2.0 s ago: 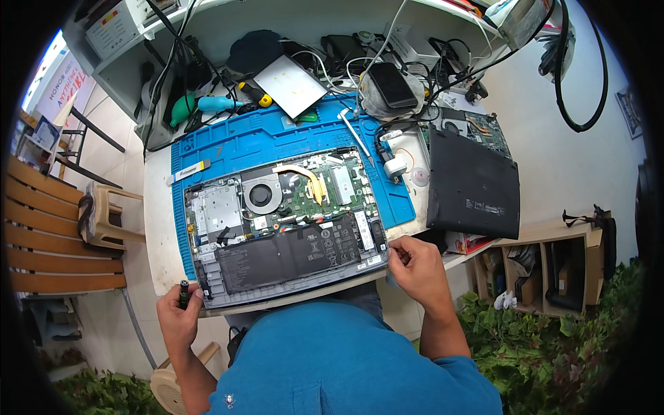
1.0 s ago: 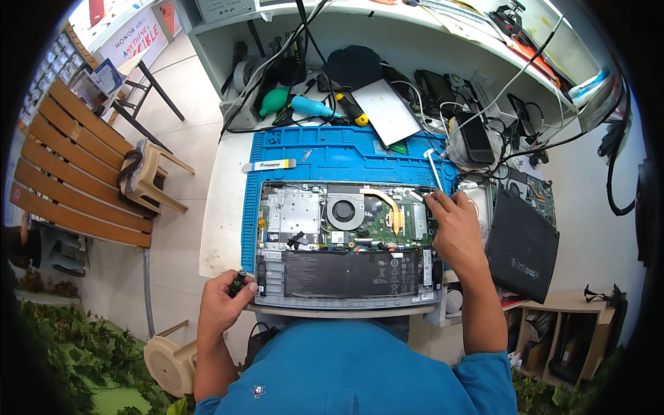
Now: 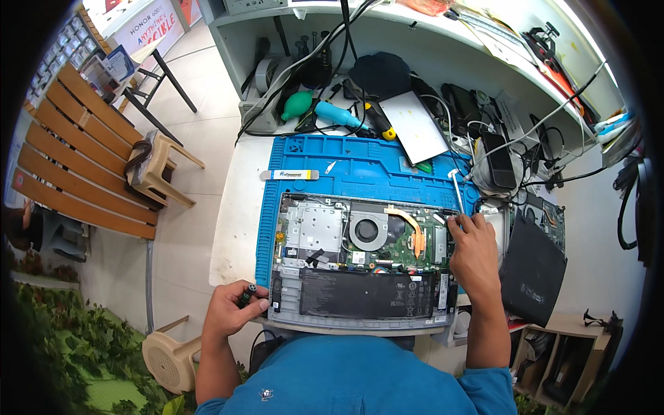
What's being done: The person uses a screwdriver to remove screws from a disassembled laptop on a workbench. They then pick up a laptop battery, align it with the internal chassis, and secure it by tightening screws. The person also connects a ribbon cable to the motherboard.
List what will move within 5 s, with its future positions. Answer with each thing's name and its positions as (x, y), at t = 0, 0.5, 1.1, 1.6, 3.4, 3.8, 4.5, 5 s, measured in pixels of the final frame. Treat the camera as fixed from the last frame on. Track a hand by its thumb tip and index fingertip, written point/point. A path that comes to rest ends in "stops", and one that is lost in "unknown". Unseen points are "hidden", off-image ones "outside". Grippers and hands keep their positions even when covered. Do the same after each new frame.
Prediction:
open laptop with exposed motherboard: (363, 262) (367, 264) (370, 262) (368, 263) (377, 263) (370, 262) (364, 259) (364, 260)
slim black and green screwdriver: (246, 296) (244, 296) (236, 292) (238, 292) (387, 175) stops
left hand: (265, 304)/(262, 296) (262, 302)/(260, 291) (253, 298)/(250, 288) (255, 298)/(253, 287) (335, 189)/(344, 169) (255, 281)/(257, 259) (262, 295)/(262, 292) (260, 296)/(261, 295)
right hand: (462, 244)/(453, 220) (466, 238)/(454, 219) (459, 238)/(449, 217) (459, 237)/(445, 218) (470, 323)/(478, 311) (440, 317)/(450, 298) (448, 315)/(454, 301) (448, 315)/(453, 303)

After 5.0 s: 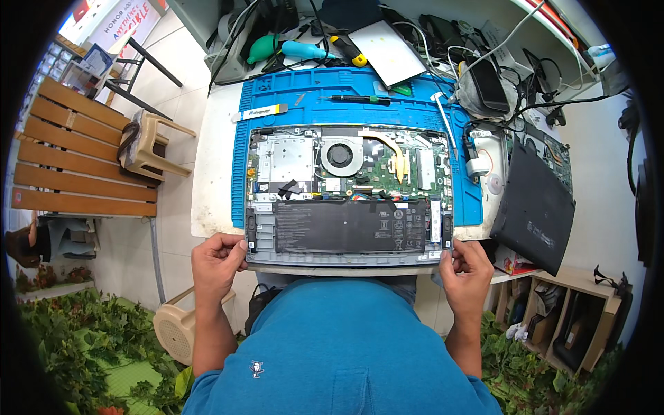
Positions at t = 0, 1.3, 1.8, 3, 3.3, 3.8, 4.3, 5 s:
left hand: (243, 242)/(244, 242) (371, 200)/(375, 191) (367, 194)/(373, 189) (380, 202)/(380, 193) (383, 196)/(379, 191) (385, 195)/(378, 190) (381, 202)/(380, 197) (378, 205)/(385, 193)
right hand: (446, 253)/(452, 239) (400, 197)/(403, 193) (399, 201)/(401, 198) (396, 205)/(399, 198) (395, 202)/(400, 195) (396, 203)/(398, 196) (397, 207)/(398, 196) (398, 210)/(401, 197)

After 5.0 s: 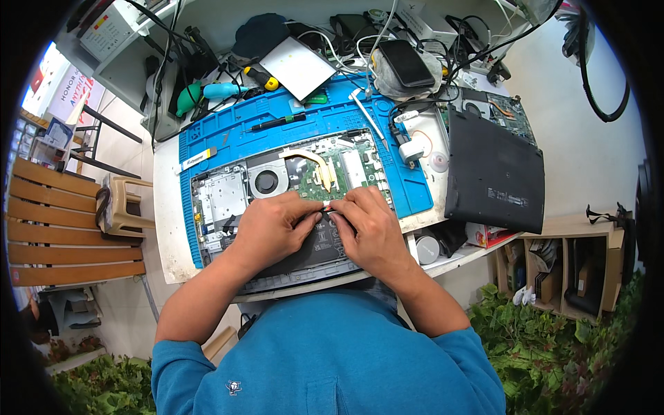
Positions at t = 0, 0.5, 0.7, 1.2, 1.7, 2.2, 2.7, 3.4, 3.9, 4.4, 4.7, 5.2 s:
left hand: (317, 219)/(321, 205) (316, 225)/(322, 211) (317, 226)/(324, 210) (320, 225)/(324, 213) (319, 226)/(323, 213) (314, 229)/(322, 213) (312, 233)/(322, 212) (302, 213)/(303, 202) (309, 214)/(304, 207) (313, 229)/(309, 223) (316, 233)/(313, 227) (310, 218)/(310, 211)
right hand: (338, 218)/(337, 205) (340, 225)/(334, 207) (342, 225)/(335, 208) (337, 202)/(338, 197) (336, 202)/(339, 197) (335, 202)/(340, 201) (338, 203)/(340, 200) (336, 220)/(333, 211) (334, 223)/(331, 211) (337, 222)/(332, 213) (337, 223)/(331, 212) (342, 239)/(332, 221)

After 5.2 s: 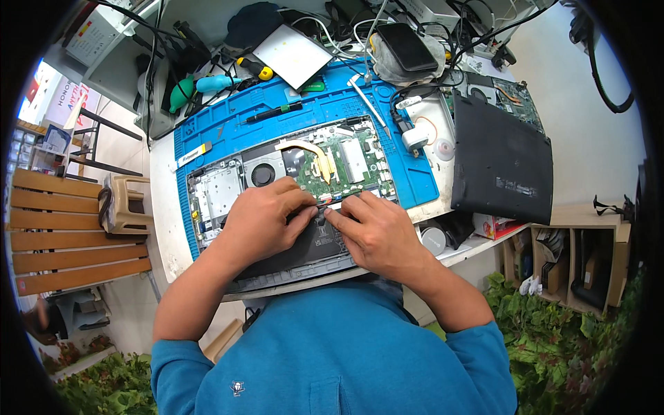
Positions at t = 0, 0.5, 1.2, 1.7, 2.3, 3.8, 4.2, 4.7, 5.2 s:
left hand: (310, 211)/(310, 204) (314, 207)/(311, 201) (314, 209)/(311, 203) (314, 210)/(313, 204) (315, 209)/(316, 202) (310, 205)/(309, 198) (310, 205)/(305, 198) (311, 206)/(304, 198) (301, 202)/(305, 191)
right hand: (343, 232)/(333, 214) (347, 219)/(336, 204) (348, 220)/(333, 199) (351, 223)/(334, 200) (350, 218)/(338, 197) (337, 200)/(341, 194) (336, 202)/(343, 195) (336, 200)/(343, 194) (341, 199)/(340, 190)

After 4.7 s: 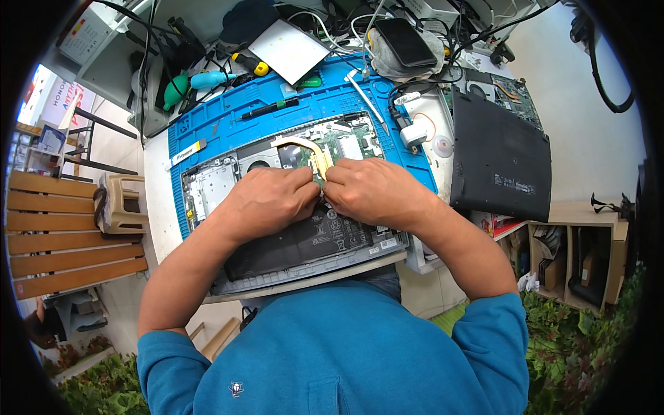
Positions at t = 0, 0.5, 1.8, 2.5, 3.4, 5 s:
left hand: (307, 204)/(301, 196) (297, 200)/(301, 189) (294, 211)/(308, 196) (310, 218)/(321, 195) (204, 261)/(201, 249) (265, 118)/(268, 104)
right hand: (333, 198)/(340, 192) (339, 196)/(337, 187) (336, 220)/(323, 200) (349, 214)/(346, 186) (408, 212)/(406, 197) (404, 209)/(401, 199)

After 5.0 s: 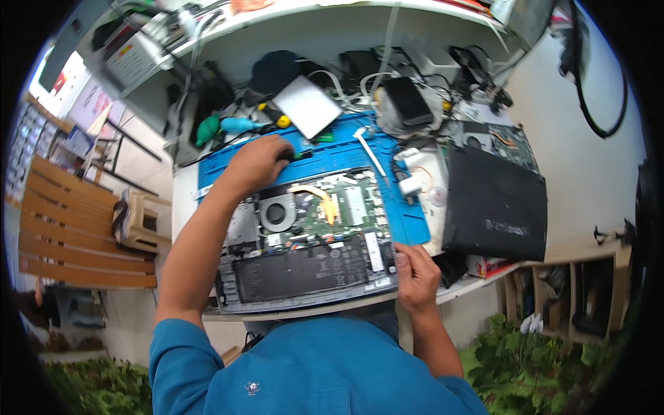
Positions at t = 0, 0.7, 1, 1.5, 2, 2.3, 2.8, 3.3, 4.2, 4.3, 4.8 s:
yellow and black screwdriver: (273, 114) (273, 114) (285, 116) (322, 108) (363, 122) (373, 129) (380, 127) (379, 127) (354, 117) (294, 110) (147, 188)
left hand: (288, 165)/(292, 153) (279, 120)/(288, 114) (280, 115)/(291, 105) (321, 102)/(303, 53) (374, 128)/(365, 81) (382, 137)/(393, 95) (385, 142)/(391, 79) (386, 142)/(389, 82) (374, 125)/(368, 47) (331, 117)/(291, 31) (173, 178)/(136, 155)

